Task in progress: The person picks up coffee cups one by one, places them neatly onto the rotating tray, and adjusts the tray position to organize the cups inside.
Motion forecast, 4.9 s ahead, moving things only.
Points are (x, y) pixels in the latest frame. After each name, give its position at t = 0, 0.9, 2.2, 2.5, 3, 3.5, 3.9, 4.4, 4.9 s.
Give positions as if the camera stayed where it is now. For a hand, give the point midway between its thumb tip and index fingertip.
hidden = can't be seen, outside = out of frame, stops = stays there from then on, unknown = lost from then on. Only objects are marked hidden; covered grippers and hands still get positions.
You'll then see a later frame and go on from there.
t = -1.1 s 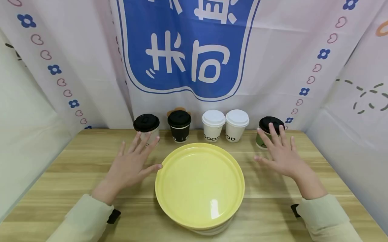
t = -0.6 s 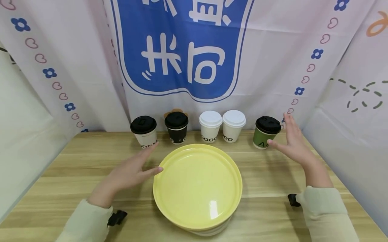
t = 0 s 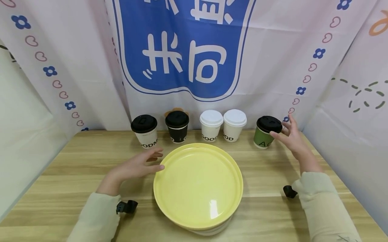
green coffee cup with black lid: (267, 131) (266, 132) (267, 133) (267, 130) (264, 127) (254, 129) (242, 136) (230, 146) (219, 159)
left hand: (159, 157) (160, 162) (163, 167) stops
right hand: (276, 122) (266, 125) (263, 129) (263, 126) (259, 124) (249, 127) (238, 135) (225, 143) (215, 156)

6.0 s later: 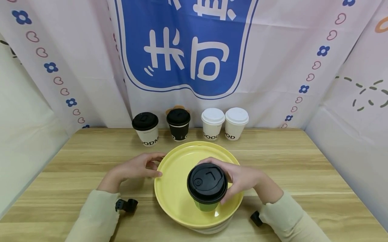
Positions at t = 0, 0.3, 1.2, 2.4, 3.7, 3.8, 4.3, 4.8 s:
green coffee cup with black lid: (207, 187) (206, 191) (203, 196) stops
right hand: (203, 183) (202, 188) (201, 190) (219, 164) (246, 114) (244, 116) (240, 117) (235, 119)

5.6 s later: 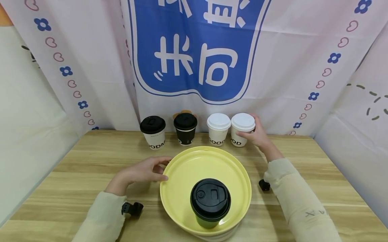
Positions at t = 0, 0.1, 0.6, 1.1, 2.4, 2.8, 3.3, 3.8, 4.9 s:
green coffee cup with black lid: (210, 203) (210, 203) (210, 203) (210, 203) (207, 202) (204, 202) (200, 200) (197, 200) (196, 200)
white coffee cup with white lid: (242, 129) (243, 128) (249, 128) (256, 131) (261, 139) stops
left hand: (168, 169) (168, 169) (168, 169) (168, 168) (169, 165) (170, 164) (172, 160) (174, 157) (156, 179)
right hand: (238, 123) (239, 123) (246, 122) (252, 125) (256, 133) stops

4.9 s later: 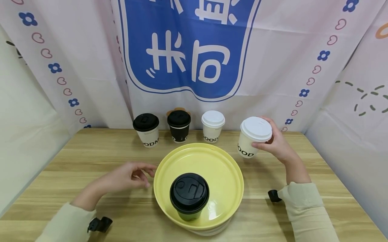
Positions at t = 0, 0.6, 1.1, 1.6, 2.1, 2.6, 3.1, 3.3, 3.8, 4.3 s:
green coffee cup with black lid: (189, 196) (186, 195) (183, 193) (179, 190) (176, 187) stops
white coffee cup with white lid: (253, 136) (253, 137) (253, 137) (254, 136) (254, 134) (253, 133) (247, 137) (243, 141) (233, 153) (223, 169)
left hand: (149, 176) (151, 174) (153, 171) (154, 169) (155, 167) (156, 166) stops
right hand: (249, 131) (249, 131) (249, 131) (250, 131) (250, 130) (250, 129) (243, 134) (239, 137) (229, 149) (218, 164)

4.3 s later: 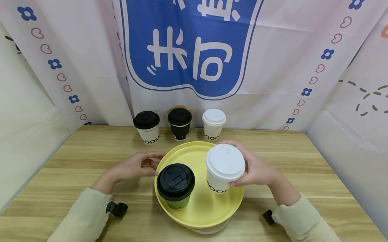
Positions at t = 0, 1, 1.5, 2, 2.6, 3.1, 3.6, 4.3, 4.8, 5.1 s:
white coffee cup with white lid: (224, 168) (213, 192) (214, 194) stops
right hand: (219, 163) (207, 189) (208, 191) (208, 193) (210, 191) (215, 185) (224, 167) (236, 132) (233, 122) (230, 119)

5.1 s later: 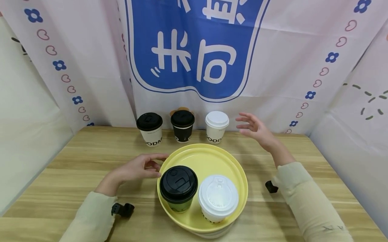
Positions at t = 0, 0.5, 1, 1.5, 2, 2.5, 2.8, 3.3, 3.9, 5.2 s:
white coffee cup with white lid: (216, 127) (216, 127) (216, 127) (216, 127) (216, 126) (216, 128) (220, 129) (228, 129) (237, 128) (255, 137)
right hand: (233, 121) (228, 122) (222, 122) (216, 122) (213, 122) (214, 123) (218, 123) (226, 122) (235, 123) (254, 133)

